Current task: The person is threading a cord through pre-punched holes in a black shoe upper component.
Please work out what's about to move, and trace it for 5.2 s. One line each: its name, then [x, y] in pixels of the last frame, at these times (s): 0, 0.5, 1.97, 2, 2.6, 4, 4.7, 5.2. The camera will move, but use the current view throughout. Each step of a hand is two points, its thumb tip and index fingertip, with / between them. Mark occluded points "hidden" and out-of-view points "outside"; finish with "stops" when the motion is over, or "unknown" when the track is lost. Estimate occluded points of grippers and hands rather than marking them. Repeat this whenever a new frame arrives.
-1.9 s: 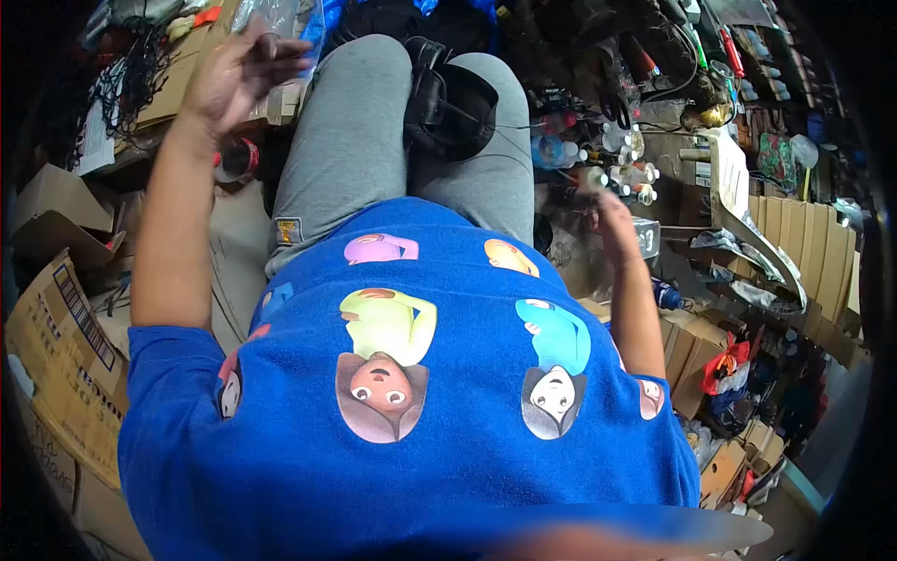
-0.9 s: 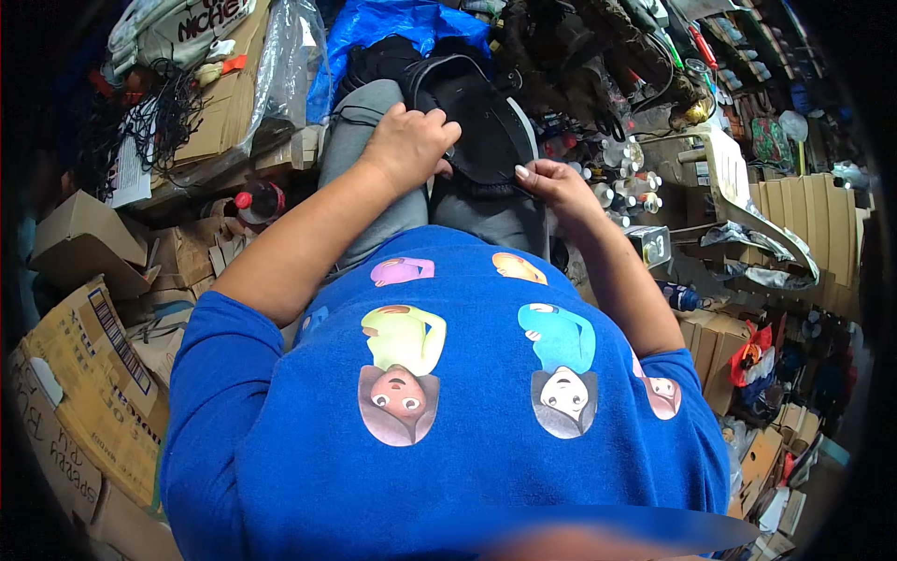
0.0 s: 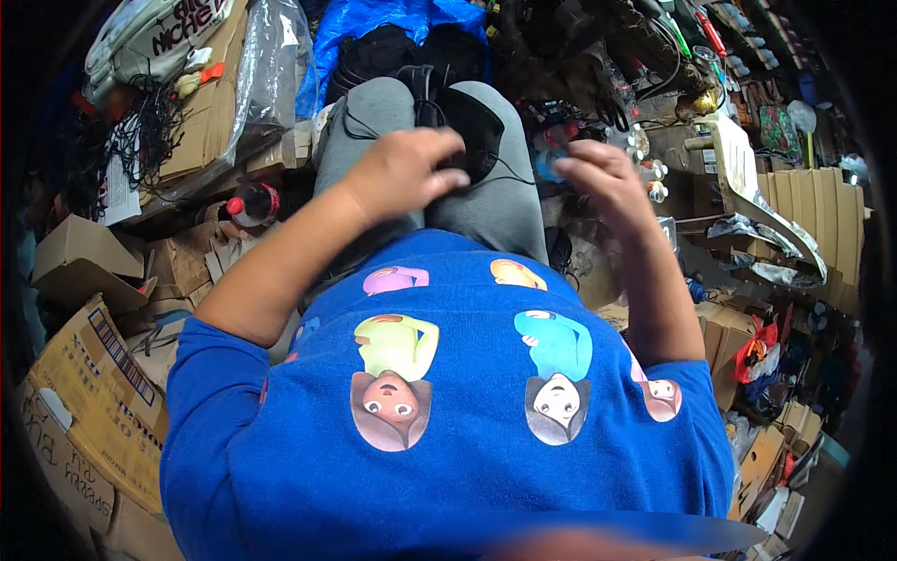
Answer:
black cord with needle ends: [516, 173] [513, 166] [463, 166] [463, 164] [481, 150] [481, 152] [487, 152] [489, 152]
left hand: [451, 182]/[455, 159] [484, 135]/[496, 134] [429, 166]/[444, 156] [430, 168]/[441, 159] [436, 147]/[454, 138] [450, 155]/[464, 138] [454, 147]/[463, 137] [461, 157]/[458, 144]
right hand: [560, 165]/[563, 179] [530, 159]/[517, 146] [513, 183]/[494, 158] [512, 184]/[493, 160] [525, 169]/[499, 154] [508, 162]/[498, 142] [509, 163]/[499, 151] [509, 165]/[496, 152]

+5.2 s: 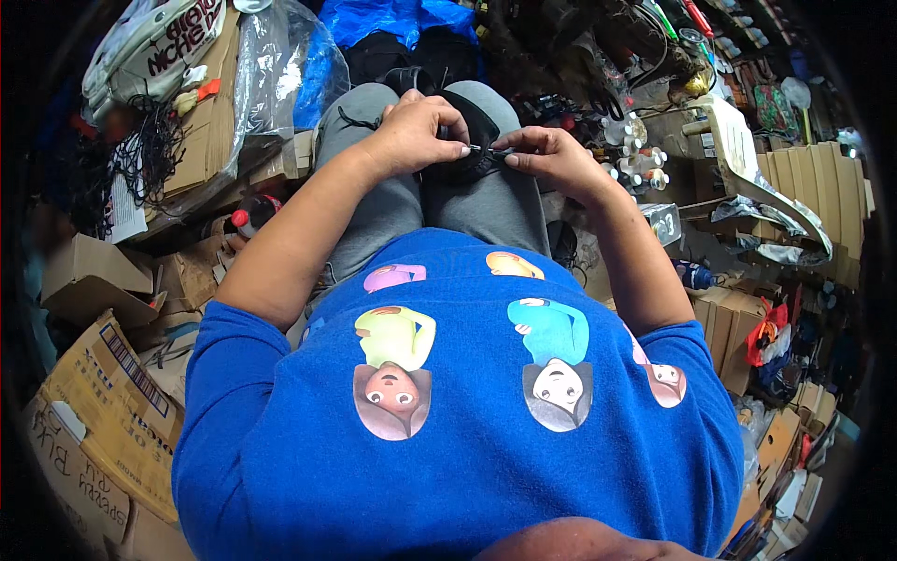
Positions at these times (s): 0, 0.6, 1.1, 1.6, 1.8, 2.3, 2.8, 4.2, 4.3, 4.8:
black shoe upper: [461, 135] [462, 133] [460, 132] [465, 127] [466, 131] [462, 129] [464, 129] [453, 144] [453, 145] [457, 155]
black cord with needle ends: [485, 149] [488, 148] [480, 154] [498, 149] [509, 156] [487, 148] [514, 135] [503, 156] [491, 152] [492, 163]
left hand: [459, 156]/[456, 144] [462, 147]/[467, 133] [464, 156]/[465, 146] [456, 146]/[457, 140] [464, 146]/[465, 142] [448, 146]/[453, 141] [381, 42]/[398, 54] [475, 142]/[475, 138] [473, 143]/[476, 136] [458, 156]/[482, 153]
right hand: [507, 161]/[494, 149] [504, 160]/[493, 148] [490, 158]/[488, 149] [510, 162]/[511, 159] [550, 140]/[549, 139] [508, 150]/[502, 148] [585, 82]/[565, 82] [510, 151]/[502, 141] [505, 158]/[495, 148] [517, 166]/[500, 159]

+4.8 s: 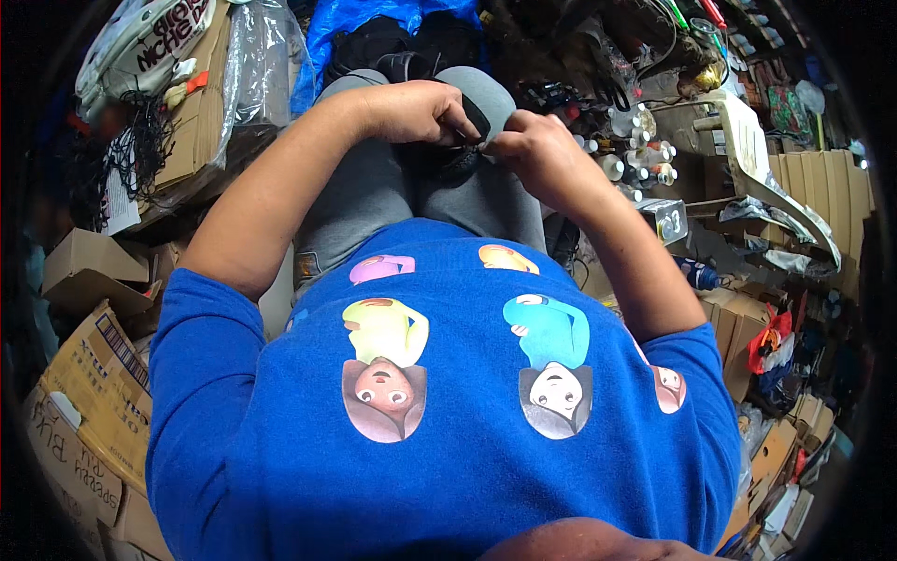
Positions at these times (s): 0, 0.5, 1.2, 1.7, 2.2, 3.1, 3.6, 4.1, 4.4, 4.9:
black shoe upper: [448, 143] [449, 123] [443, 120] [443, 120] [449, 136] [446, 132] [443, 133] [445, 133] [443, 123] [444, 121]
black cord with needle ends: [484, 151] [495, 143] [511, 141] [475, 138] [498, 149] [499, 141] [496, 139] [475, 138] [453, 141] [468, 134]
left hand: [448, 145]/[474, 141] [435, 143]/[432, 122] [345, 80]/[331, 110] [291, 45]/[307, 66] [486, 126]/[474, 111] [472, 124]/[484, 120] [468, 133]/[487, 126] [450, 121]/[465, 106] [392, 147]/[424, 125] [429, 133]/[443, 120]
right hand: [510, 155]/[492, 148] [520, 142]/[514, 148] [558, 188]/[560, 194] [635, 196]/[608, 189] [502, 152]/[526, 158] [522, 143]/[509, 130] [514, 142]/[500, 133] [492, 145]/[489, 132] [506, 162]/[488, 141] [520, 155]/[491, 136]

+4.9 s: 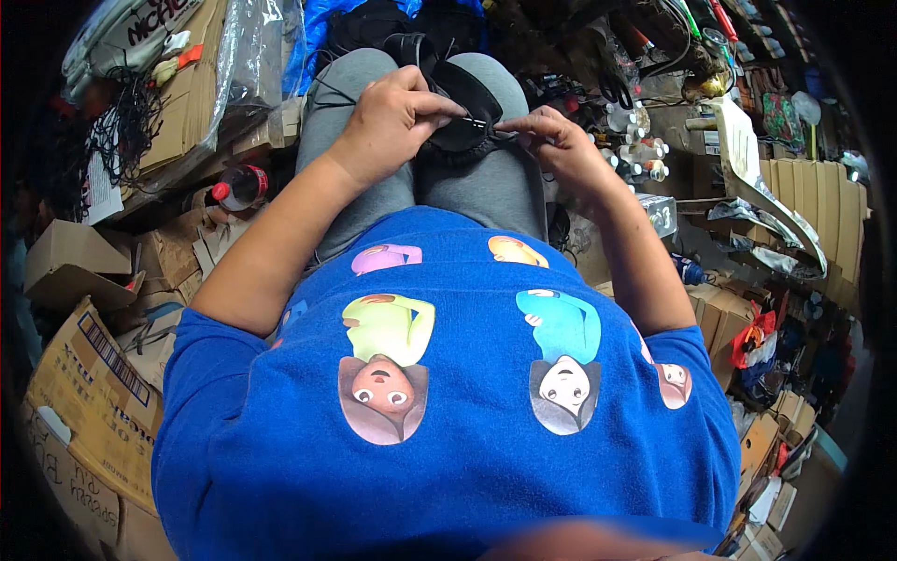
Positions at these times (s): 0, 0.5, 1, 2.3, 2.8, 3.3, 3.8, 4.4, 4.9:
black shoe upper: [457, 108] [460, 111] [458, 110] [461, 108] [459, 108] [425, 106] [454, 100] [445, 103] [445, 103]
black cord with needle ends: [479, 123] [482, 128] [482, 127] [505, 127] [503, 125] [481, 118] [508, 117] [449, 107] [502, 119]
left hand: [440, 120]/[457, 108] [445, 126]/[465, 116] [446, 130]/[462, 123] [460, 118]/[463, 110] [456, 120]/[462, 119] [372, 127]/[392, 122] [439, 121]/[448, 115] [353, 73]/[359, 78] [137, 99]/[139, 85]
right hand: [528, 148]/[501, 126] [520, 137]/[497, 126] [510, 141]/[495, 125] [518, 148]/[519, 142] [522, 119]/[522, 112] [564, 141]/[557, 131] [512, 82]/[503, 71] [547, 45]/[502, 37] [607, 162]/[608, 155]

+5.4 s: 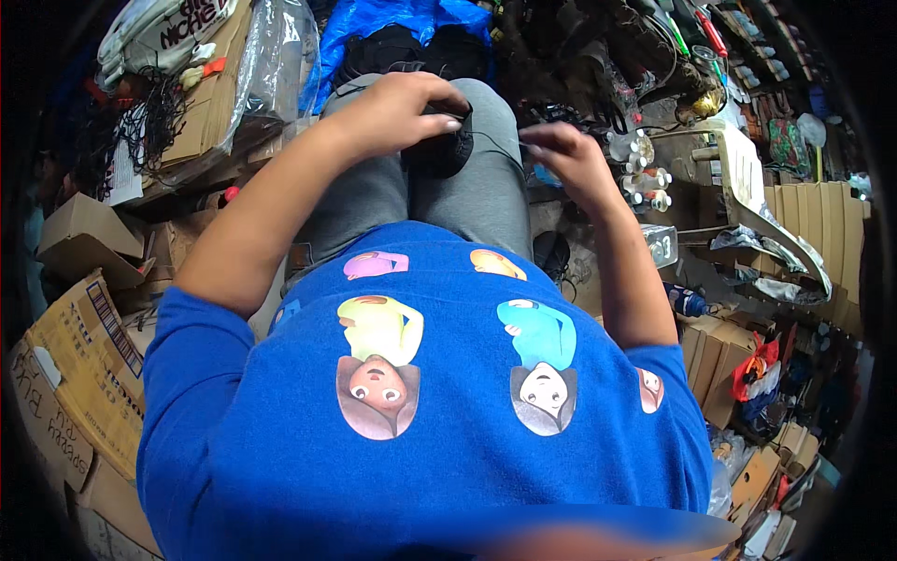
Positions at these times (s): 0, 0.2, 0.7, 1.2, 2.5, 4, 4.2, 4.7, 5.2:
black shoe upper: [439, 136] [441, 137] [444, 142] [434, 145] [446, 130] [458, 87] [459, 97] [457, 112] [450, 124]
black cord with needle ends: [502, 151] [499, 135] [481, 149] [464, 135] [494, 143] [374, 97] [374, 97] [374, 97] [497, 146]
left hand: [449, 125]/[461, 105] [463, 133]/[465, 120] [460, 140]/[473, 132] [445, 144]/[463, 131] [286, 59]/[299, 69] [451, 80]/[442, 58] [464, 167]/[467, 142] [453, 173]/[460, 145] [472, 117]/[476, 109]
right hand: [534, 152]/[523, 133] [502, 130]/[495, 120] [496, 158]/[487, 147] [490, 145]/[480, 146] [636, 160]/[641, 153] [481, 125]/[493, 138] [490, 126]/[499, 136] [488, 150]/[521, 157] [515, 143]/[506, 132]

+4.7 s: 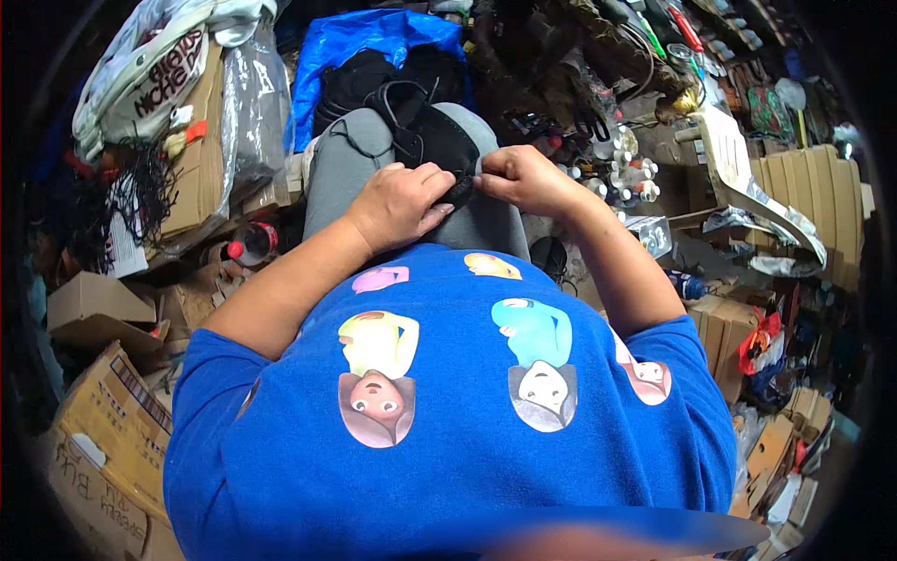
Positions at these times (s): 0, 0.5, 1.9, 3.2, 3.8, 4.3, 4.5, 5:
black cord with needle ends: [359, 143] [482, 173] [467, 172] [455, 175] [456, 172] [454, 171] [453, 171] [447, 167]
left hand: [444, 211]/[447, 184] [454, 152]/[456, 143] [411, 152]/[438, 132] [416, 175]/[437, 167] [424, 178]/[429, 163] [419, 176]/[425, 162] [415, 180]/[418, 167] [408, 107]/[411, 97]
right hand: [474, 184]/[506, 186] [499, 174]/[489, 164] [483, 185]/[472, 169] [485, 171]/[467, 167] [474, 176]/[462, 161] [480, 176]/[466, 166] [477, 177]/[464, 166] [472, 177]/[460, 164]

